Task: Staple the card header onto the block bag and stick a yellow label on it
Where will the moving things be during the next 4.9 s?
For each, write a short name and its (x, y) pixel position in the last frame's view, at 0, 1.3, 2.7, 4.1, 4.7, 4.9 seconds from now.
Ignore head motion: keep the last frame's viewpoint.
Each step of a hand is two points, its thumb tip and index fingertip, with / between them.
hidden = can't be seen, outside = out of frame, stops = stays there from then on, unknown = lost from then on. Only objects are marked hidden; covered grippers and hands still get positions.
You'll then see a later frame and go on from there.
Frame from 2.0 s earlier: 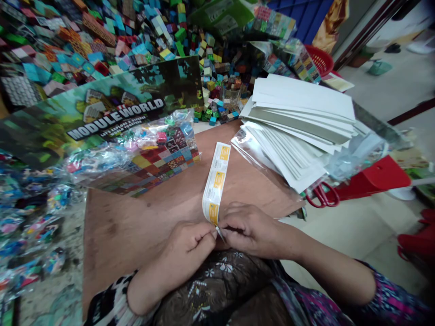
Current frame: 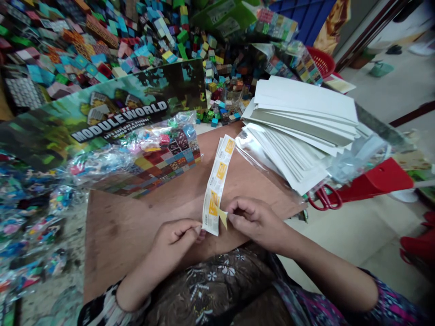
strip of yellow labels on backing paper: (217, 186) (216, 188) (214, 192) (169, 241) (51, 266) (46, 258)
single yellow and white label: (212, 215) (240, 198) (259, 193) (262, 201) (236, 217) (227, 226)
left hand: (202, 230)/(209, 234) (194, 229)/(194, 235) (217, 208)/(201, 185) (157, 242)/(165, 246) (55, 271)/(46, 267) (58, 263)/(61, 255)
right hand: (228, 219)/(228, 223) (255, 188)/(256, 190) (276, 184)/(273, 184) (285, 189)/(280, 193) (256, 205)/(252, 206) (250, 212)/(246, 214)

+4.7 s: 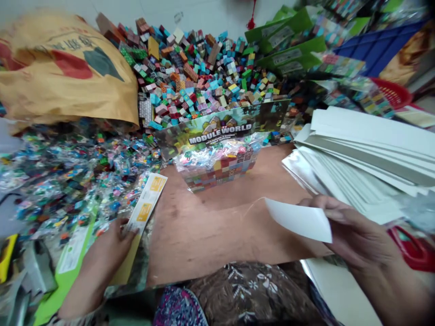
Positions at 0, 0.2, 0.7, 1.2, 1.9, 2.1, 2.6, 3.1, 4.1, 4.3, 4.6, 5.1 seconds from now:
strip of yellow labels on backing paper: (139, 222) (150, 212) (165, 184) stops
single yellow and white label: (300, 220) (290, 225) (286, 236) (266, 221) (249, 233) (249, 236) (241, 213) (250, 194) (261, 120) (260, 118) stops
left hand: (138, 227)/(130, 223) (150, 219)/(147, 216) (235, 219)/(238, 229) (173, 221)/(176, 215) (223, 217)/(220, 229) (228, 224)/(222, 227) (220, 210)/(214, 214) (222, 196)/(222, 198) (234, 125)/(233, 132) (233, 124)/(233, 131) stops
right hand: (325, 211)/(317, 214) (319, 216)/(311, 219) (312, 222)/(304, 224) (286, 215)/(285, 220) (294, 270)/(272, 258) (291, 271)/(273, 261) (291, 224)/(279, 206) (276, 193)/(275, 199) (290, 117)/(285, 122) (288, 117)/(284, 121) (286, 115)/(284, 119) (281, 115)/(282, 119)

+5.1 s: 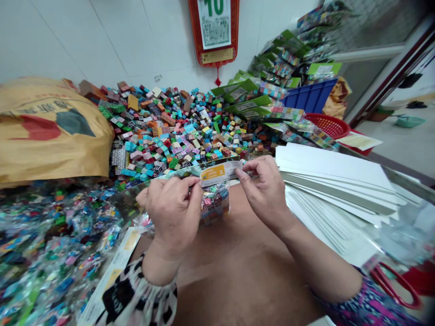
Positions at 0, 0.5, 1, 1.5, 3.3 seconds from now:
block bag with Module World card header: (201, 195) (201, 195) (201, 193) (193, 200) (194, 199)
right hand: (240, 170)/(242, 173) (227, 170)/(238, 158) (219, 174)/(224, 168) (236, 163)/(234, 169) (232, 177)/(232, 167)

